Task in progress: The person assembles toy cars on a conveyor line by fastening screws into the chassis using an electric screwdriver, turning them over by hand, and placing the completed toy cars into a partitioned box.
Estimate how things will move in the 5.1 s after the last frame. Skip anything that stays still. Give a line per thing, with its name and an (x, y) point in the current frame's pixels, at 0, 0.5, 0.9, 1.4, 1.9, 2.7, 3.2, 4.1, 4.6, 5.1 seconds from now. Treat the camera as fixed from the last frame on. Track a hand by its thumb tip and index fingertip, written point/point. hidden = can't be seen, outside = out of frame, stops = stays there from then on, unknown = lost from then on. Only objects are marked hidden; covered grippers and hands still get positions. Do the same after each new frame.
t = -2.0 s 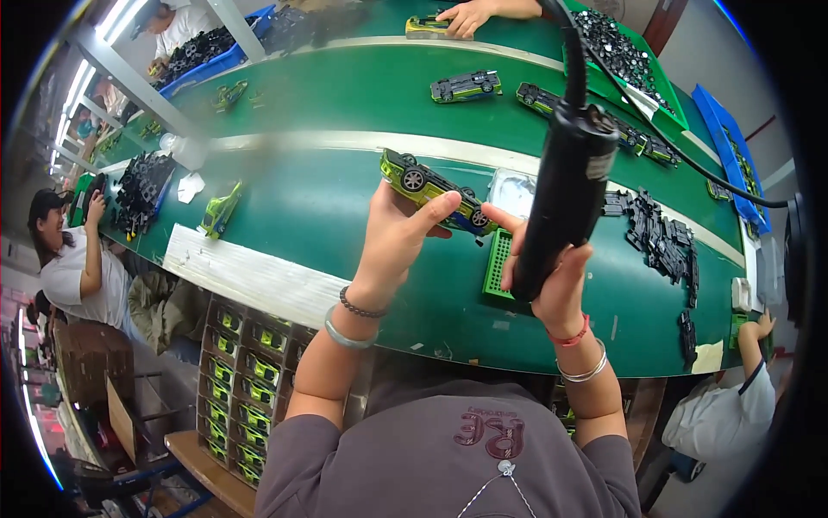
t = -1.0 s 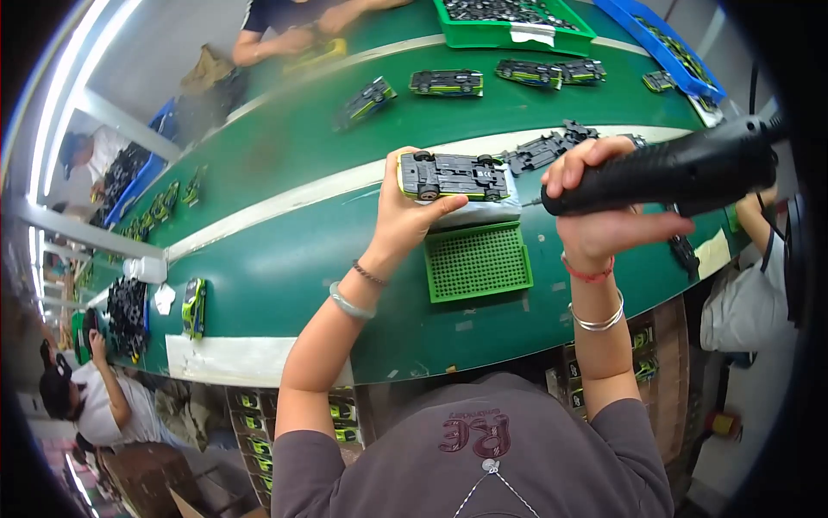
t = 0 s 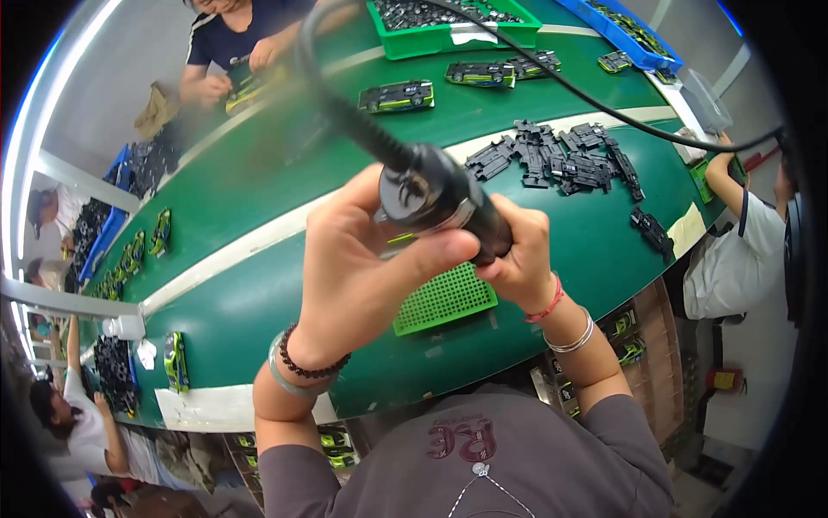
black electric screwdriver: (446, 205) (542, 118) (519, 117) (500, 113) (558, 122) (609, 217) (613, 221) (613, 213) (604, 207) (589, 201)
green and black toy car: (399, 234) (412, 221) (414, 220) (412, 221) (400, 215) (281, 161) (265, 98) (257, 138) stops
green and black toy car: (396, 96) (396, 96) (396, 96) (396, 96) (396, 96) (396, 96) (396, 96) (405, 184) (416, 218) (409, 220)
left hand: (471, 254)/(448, 195) (406, 250)/(407, 208) (405, 252)/(409, 210) (408, 253)/(410, 208) (446, 240)/(442, 207) (272, 192)/(250, 155) (281, 119)/(258, 100) (390, 205)/(383, 163) (401, 243)/(410, 210) (396, 246)/(404, 212)
right hand: (450, 276)/(475, 225) (580, 174)/(472, 153) (547, 170)/(450, 160) (512, 162)/(442, 157) (610, 180)/(474, 149) (626, 256)/(565, 221) (628, 260)/(564, 225) (628, 257)/(561, 223) (638, 277)/(530, 218) (626, 260)/(520, 223)

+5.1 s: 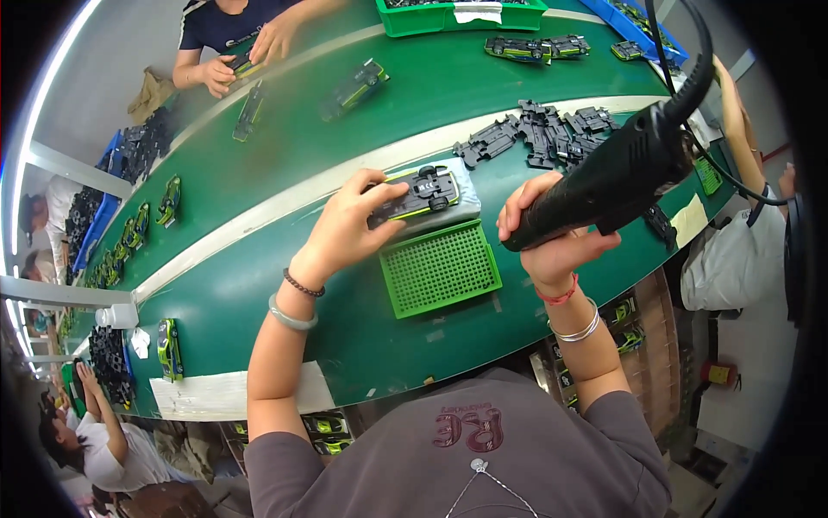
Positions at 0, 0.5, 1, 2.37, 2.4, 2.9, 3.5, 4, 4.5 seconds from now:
black electric screwdriver: (602, 181) (563, 172) (587, 164) (529, 85) (528, 85) (483, 88) (573, 115) (560, 164) (536, 152)
green and black toy car: (411, 197) (387, 214) (411, 200) (405, 200) (406, 200) (407, 197) (408, 197) (405, 198) (401, 199)
left hand: (397, 224)/(405, 189) (571, 229)/(548, 105) (415, 230)/(417, 184) (397, 225)/(404, 190) (397, 225)/(404, 190) (396, 226)/(402, 189) (395, 228)/(404, 191) (397, 225)/(403, 190) (392, 235)/(387, 173)
right hand: (638, 244)/(529, 201) (609, 234)/(482, 206) (620, 228)/(509, 189) (572, 144)/(462, 117) (566, 142)/(459, 119) (513, 119)/(436, 126) (619, 184)/(485, 132) (590, 221)/(492, 183) (560, 210)/(479, 179)

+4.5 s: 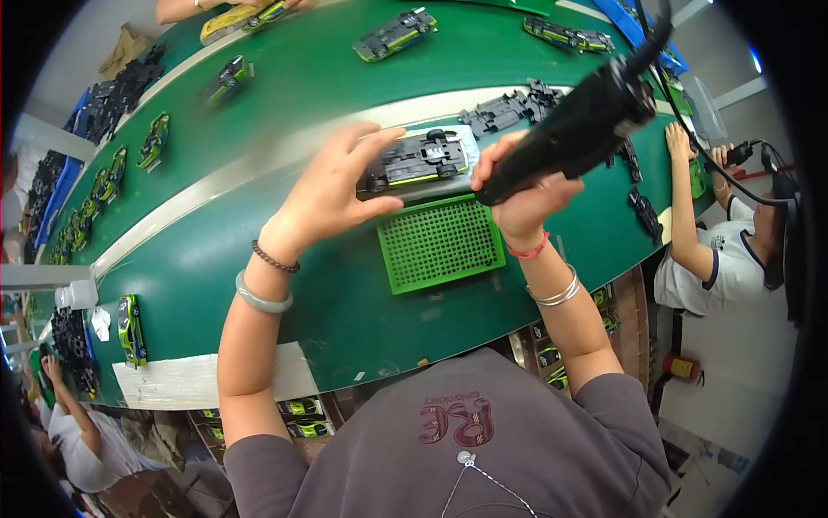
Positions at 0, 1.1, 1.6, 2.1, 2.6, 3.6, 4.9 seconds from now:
black electric screwdriver: (569, 133) (363, 44) (416, 29) (608, 174) (604, 172) (606, 154) (610, 185)
green and black toy car: (417, 161) (391, 166) (403, 159) (241, 106) (398, 80) (164, 410) hidden
left hand: (393, 201)/(397, 133) (368, 200)/(362, 146) (364, 192)/(364, 140) (258, 124)/(259, 89) (391, 70)/(393, 58) (177, 430)/(158, 423) (412, 86)/(406, 66)
right hand: (591, 193)/(499, 151) (382, 81)/(332, 124) (460, 82)/(355, 95) (625, 220)/(561, 178) (623, 217)/(557, 177) (627, 186)/(564, 144) (622, 230)/(560, 186)

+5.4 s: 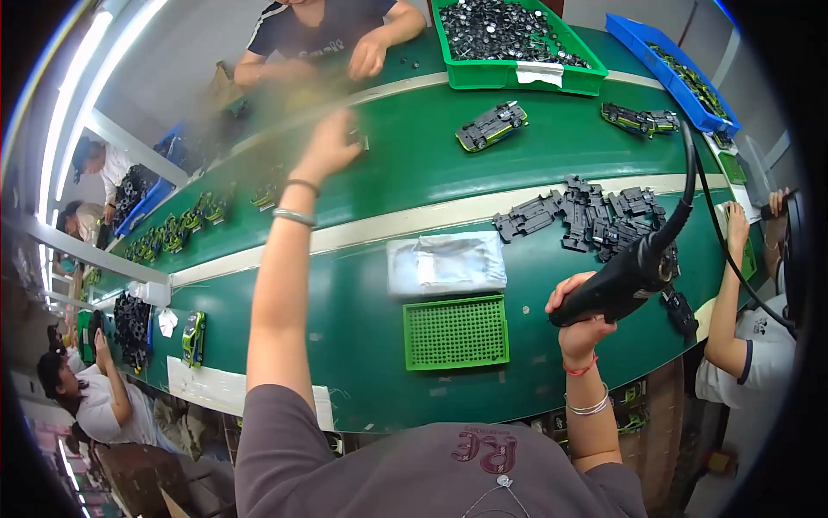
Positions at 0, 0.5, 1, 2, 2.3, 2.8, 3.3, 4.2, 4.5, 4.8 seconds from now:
black electric screwdriver: (617, 282) (620, 278) (622, 284) (590, 278) (577, 262) (574, 193) (571, 194) (593, 218) (565, 180) (531, 177)
green and black toy car: (343, 139) (398, 170) (445, 259) (448, 261) (448, 260) (444, 263) (442, 261) (436, 265) (442, 261) (442, 262)
left hand: (356, 142)/(355, 118) (394, 192)/(389, 163) (434, 281)/(452, 253) (437, 282)/(454, 255) (435, 279)/(453, 253) (438, 281)/(455, 254) (438, 285)/(451, 254) (451, 286)/(455, 250) (435, 283)/(451, 256) (433, 284)/(450, 257)
right hand: (620, 327)/(568, 287) (625, 325)/(573, 283) (626, 335)/(573, 285) (598, 340)/(522, 281) (576, 330)/(515, 272) (594, 263)/(504, 203) (601, 265)/(502, 203) (625, 300)/(500, 222) (588, 248)/(498, 202) (545, 231)/(481, 208)

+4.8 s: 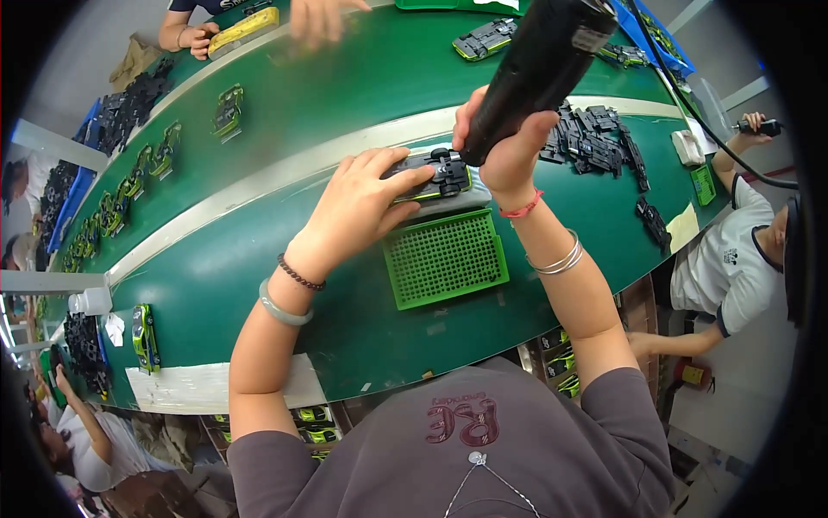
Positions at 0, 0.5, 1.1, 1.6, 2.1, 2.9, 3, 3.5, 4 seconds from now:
black electric screwdriver: (534, 75) (531, 83) (599, 180) (585, 167) (495, 54) (392, 62) (365, 78) (359, 64) (630, 180)
green and black toy car: (424, 177) (428, 178) (425, 175) (425, 174) (399, 181) (401, 185) (404, 186) (408, 184) (219, 131)
left hand: (412, 206)/(430, 172) (412, 203)/(432, 171) (412, 202)/(429, 172) (409, 202)/(427, 169) (367, 215)/(362, 162) (372, 218)/(373, 163) (370, 220)/(367, 172) (378, 218)/(368, 170) (238, 144)/(233, 111)
right hand: (563, 124)/(469, 113) (556, 111)/(465, 121) (624, 243)/(525, 183) (599, 228)/(507, 182) (564, 132)/(389, 108) (432, 134)/(340, 135) (381, 143)/(336, 147) (396, 116)/(336, 133) (651, 228)/(577, 179)

